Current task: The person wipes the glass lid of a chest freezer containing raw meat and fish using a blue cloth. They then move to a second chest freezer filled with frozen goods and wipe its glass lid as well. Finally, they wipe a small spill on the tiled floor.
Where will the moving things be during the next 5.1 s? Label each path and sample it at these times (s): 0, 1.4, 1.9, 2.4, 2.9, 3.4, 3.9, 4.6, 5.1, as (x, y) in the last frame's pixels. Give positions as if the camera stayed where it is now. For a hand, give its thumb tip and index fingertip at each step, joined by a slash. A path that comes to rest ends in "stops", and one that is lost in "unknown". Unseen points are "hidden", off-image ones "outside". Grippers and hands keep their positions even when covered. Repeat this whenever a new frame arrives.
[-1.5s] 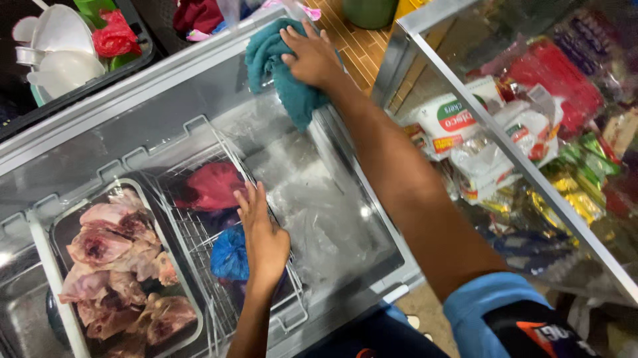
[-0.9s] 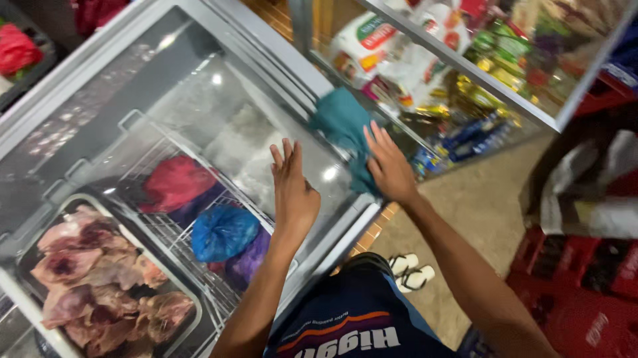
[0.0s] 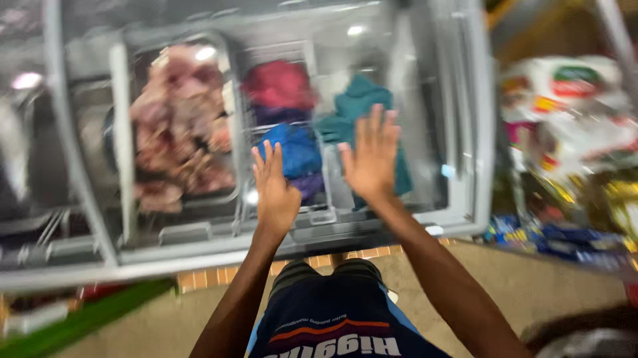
teal blue cleaning cloth: (365, 134) (167, 223) (119, 131) (148, 232) (153, 220) (120, 148) (111, 90) (106, 43) (105, 138)
left hand: (284, 185)/(276, 143) (111, 252)/(98, 245) (79, 253)/(72, 243) (134, 250)/(110, 224) (128, 231)/(83, 231) (95, 143)/(53, 125) (96, 75)/(50, 48) (92, 31)/(47, 2) (95, 136)/(51, 117)
right hand: (343, 151)/(361, 123) (166, 259)/(135, 254) (137, 148)/(92, 130) (170, 253)/(141, 250) (162, 222)/(122, 218) (123, 151)/(92, 134) (97, 78)/(79, 62) (86, 30)/(75, 13) (94, 144)/(64, 123)

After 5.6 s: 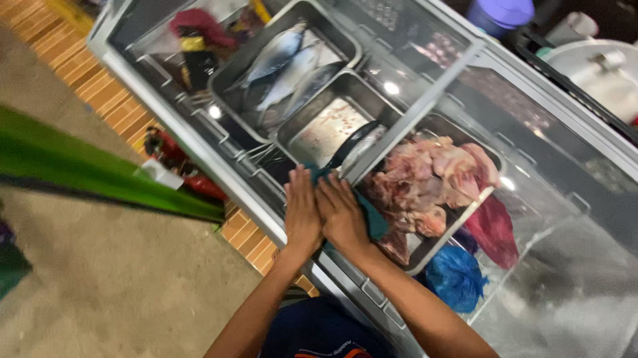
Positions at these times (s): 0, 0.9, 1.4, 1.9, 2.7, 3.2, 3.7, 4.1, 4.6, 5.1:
teal blue cleaning cloth: (339, 204) (226, 131) (185, 88) (184, 88) (301, 129) (417, 177) (552, 310) (567, 336) (422, 198) (505, 236)
left hand: (316, 202)/(305, 171) (200, 130)/(178, 110) (163, 85)/(137, 68) (164, 86)/(136, 71) (280, 121)/(259, 97) (413, 154)/(405, 123) (551, 290)/(572, 257) (541, 306)/(572, 279) (413, 194)/(422, 165) (459, 215)/(478, 191)
right hand: (323, 206)/(318, 187) (205, 131)/(195, 114) (157, 83)/(152, 69) (158, 85)/(153, 70) (280, 123)/(277, 107) (420, 177)/(421, 149) (566, 311)/(580, 290) (572, 332)/(589, 307) (405, 184)/(433, 170) (481, 220)/(518, 203)

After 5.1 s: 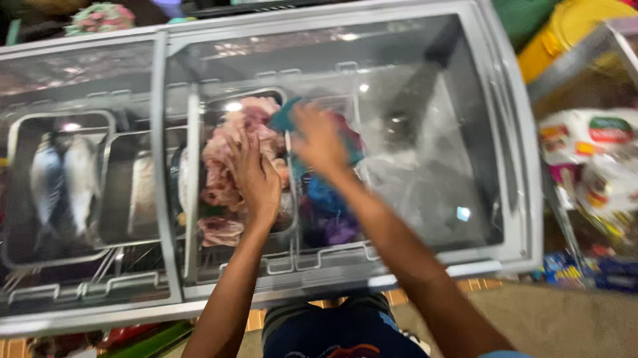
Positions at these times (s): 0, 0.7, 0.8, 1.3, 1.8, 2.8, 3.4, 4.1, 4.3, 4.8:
teal blue cleaning cloth: (317, 137) (371, 191) (338, 198) (392, 201) (314, 127) (209, 168) (389, 119) (373, 222) (454, 207) (359, 229)
left hand: (264, 159)/(253, 132) (313, 176)/(304, 148) (315, 175)/(305, 147) (273, 182)/(257, 158) (207, 214)/(185, 192) (167, 211)/(144, 194) (216, 189)/(204, 166) (359, 183)/(352, 154) (361, 186)/(354, 159) (340, 198)/(330, 172)
right hand: (293, 143)/(298, 110) (354, 186)/(374, 164) (315, 205)/(321, 177) (372, 210)/(380, 180) (296, 128)/(310, 100) (187, 171)/(183, 139) (375, 110)/(395, 90) (342, 226)/(352, 191) (430, 199)/(456, 176) (320, 222)/(339, 192)

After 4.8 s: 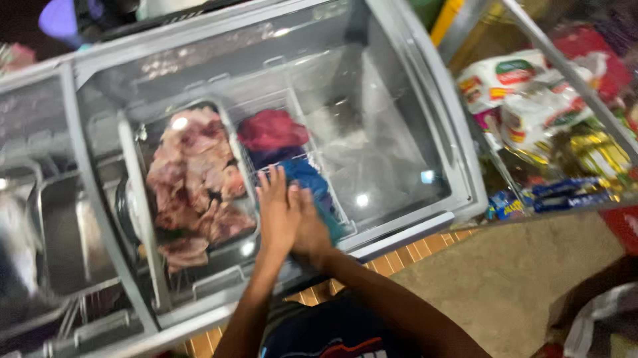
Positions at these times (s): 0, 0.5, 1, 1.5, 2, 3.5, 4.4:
teal blue cleaning cloth: (319, 214) (222, 244) (163, 294) (114, 319) (80, 335) (95, 342) outside
left hand: (291, 188)/(276, 167) (175, 259)/(153, 248) (112, 332)/(93, 330) (88, 352)/outside outside outside outside
right hand: (280, 217)/(291, 184) (211, 261)/(188, 241) (153, 329)/(113, 327) (97, 357)/(62, 347) outside outside outside

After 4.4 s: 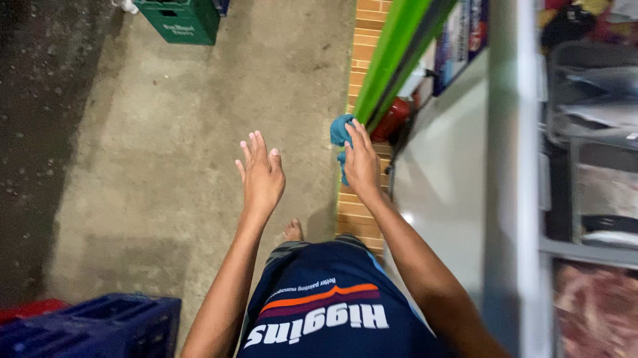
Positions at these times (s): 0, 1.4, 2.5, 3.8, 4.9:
teal blue cleaning cloth: (345, 142) outside outside outside outside
left hand: (276, 152)/(255, 131) outside outside outside outside
right hand: (349, 143)/(350, 125) outside outside outside outside

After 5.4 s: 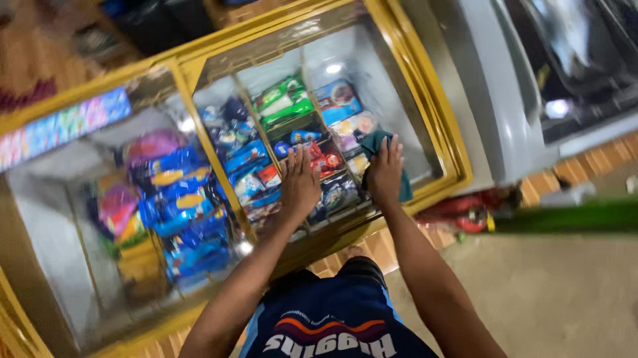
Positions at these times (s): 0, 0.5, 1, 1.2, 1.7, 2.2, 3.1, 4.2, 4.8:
teal blue cleaning cloth: (384, 162) (325, 223) (307, 196) (320, 181) (320, 168) (320, 157) (280, 156) (286, 204) (217, 230)
left hand: (318, 166)/(304, 146) (309, 178)/(305, 153) (304, 154)/(304, 129) (303, 142)/(303, 117) (304, 122)/(301, 97) (277, 128)/(264, 105) (259, 177)/(232, 178) (239, 233)/(222, 240) (203, 287)/(185, 295)
right hand: (370, 158)/(383, 137) (294, 216)/(303, 193) (295, 190)/(310, 172) (313, 185)/(324, 166) (309, 167)/(320, 147) (310, 155)/(321, 133) (285, 163)/(273, 157) (277, 222)/(259, 219) (224, 236)/(203, 232)

